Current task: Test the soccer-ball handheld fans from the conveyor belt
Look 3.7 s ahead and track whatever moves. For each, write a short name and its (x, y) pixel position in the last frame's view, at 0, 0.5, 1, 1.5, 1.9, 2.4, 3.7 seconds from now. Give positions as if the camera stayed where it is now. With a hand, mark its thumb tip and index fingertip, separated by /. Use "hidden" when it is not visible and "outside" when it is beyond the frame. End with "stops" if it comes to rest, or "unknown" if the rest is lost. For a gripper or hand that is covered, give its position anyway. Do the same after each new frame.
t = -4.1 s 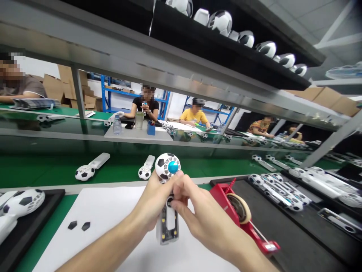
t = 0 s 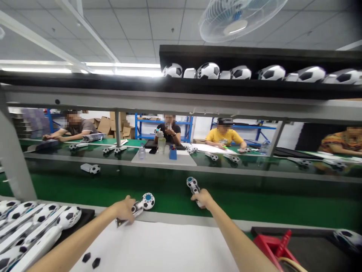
soccer-ball handheld fan: (137, 208) (149, 174) (148, 174) (156, 177) (155, 175) (157, 175) (153, 186)
soccer-ball handheld fan: (196, 192) (184, 174) (184, 164) (177, 166) (175, 167) (173, 168) (172, 173)
left hand: (134, 217)/(134, 210) (155, 177)/(153, 173) (141, 176)/(155, 169) (160, 189)/(158, 167) (161, 187)/(160, 167) (162, 189)/(160, 168) (155, 176)/(159, 178)
right hand: (192, 193)/(194, 194) (186, 176)/(183, 177) (195, 174)/(183, 169) (179, 185)/(182, 162) (179, 184)/(179, 163) (179, 185)/(182, 161) (183, 174)/(178, 172)

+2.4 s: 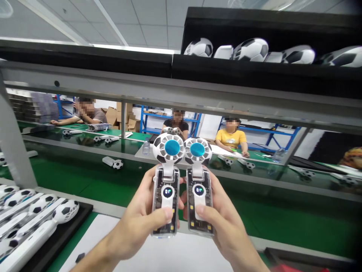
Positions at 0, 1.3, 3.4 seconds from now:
soccer-ball handheld fan: (167, 184) (161, 196) (135, 176)
soccer-ball handheld fan: (199, 186) (199, 194) (198, 193)
left hand: (174, 207)/(171, 173) (165, 184)/(169, 186) (145, 180)/(139, 171)
right hand: (196, 201)/(198, 166) (201, 186)/(192, 180) (188, 186)/(192, 186)

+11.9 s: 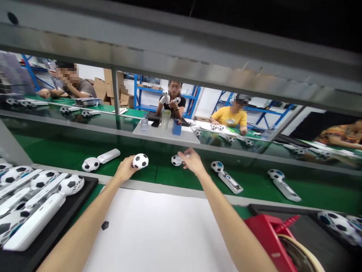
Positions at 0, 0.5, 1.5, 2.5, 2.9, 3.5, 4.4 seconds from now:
soccer-ball handheld fan: (134, 165) (150, 155) (177, 159) (171, 156) (168, 153) (174, 158) (165, 152)
soccer-ball handheld fan: (181, 159) (192, 170) (205, 154) (206, 154) (210, 153) (211, 154) (202, 153)
left hand: (143, 166)/(140, 158) (155, 155)/(155, 148) (189, 185)/(175, 141) (176, 180)/(179, 146) (172, 161)/(176, 146) (175, 164)/(188, 149) (176, 165)/(171, 140)
right hand: (181, 153)/(182, 154) (193, 166)/(191, 170) (203, 165)/(197, 149) (204, 163)/(204, 143) (208, 161)/(207, 142) (213, 161)/(200, 149) (199, 166)/(198, 140)

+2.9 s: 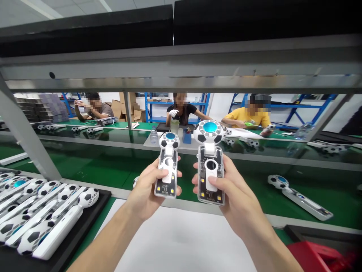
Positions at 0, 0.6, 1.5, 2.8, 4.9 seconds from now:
soccer-ball handheld fan: (210, 162) (215, 160) hidden (201, 166) (206, 181)
left hand: (171, 172)/(176, 157) (171, 176)/(184, 159) (173, 177)/(170, 151) (183, 193)/(180, 156) unknown
right hand: (207, 172)/(208, 151) (212, 172)/(200, 159) (198, 177)/(200, 149) (201, 182)/(196, 156) (184, 177)/(187, 175)

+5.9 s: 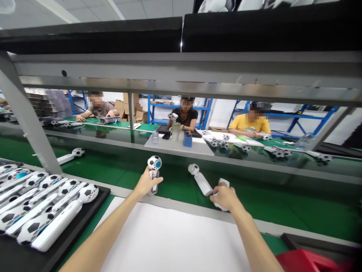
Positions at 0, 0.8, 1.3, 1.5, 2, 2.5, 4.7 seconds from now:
soccer-ball handheld fan: (153, 175) (170, 177) stops
soccer-ball handheld fan: (221, 194) (210, 188) (213, 188) (213, 194) (210, 200) (210, 204) hidden
left hand: (162, 178)/(157, 171) (193, 204)/(194, 186) (194, 202)/(197, 196) (198, 212)/(202, 192) (204, 225)/(207, 194) (219, 240)/(213, 195) (171, 173)/(163, 175)
right hand: (211, 189)/(216, 190) (220, 166)/(214, 164) (212, 164)/(218, 147) (209, 167)/(218, 145) (203, 174)/(214, 147) (206, 172)/(215, 147) (159, 211)/(158, 188)

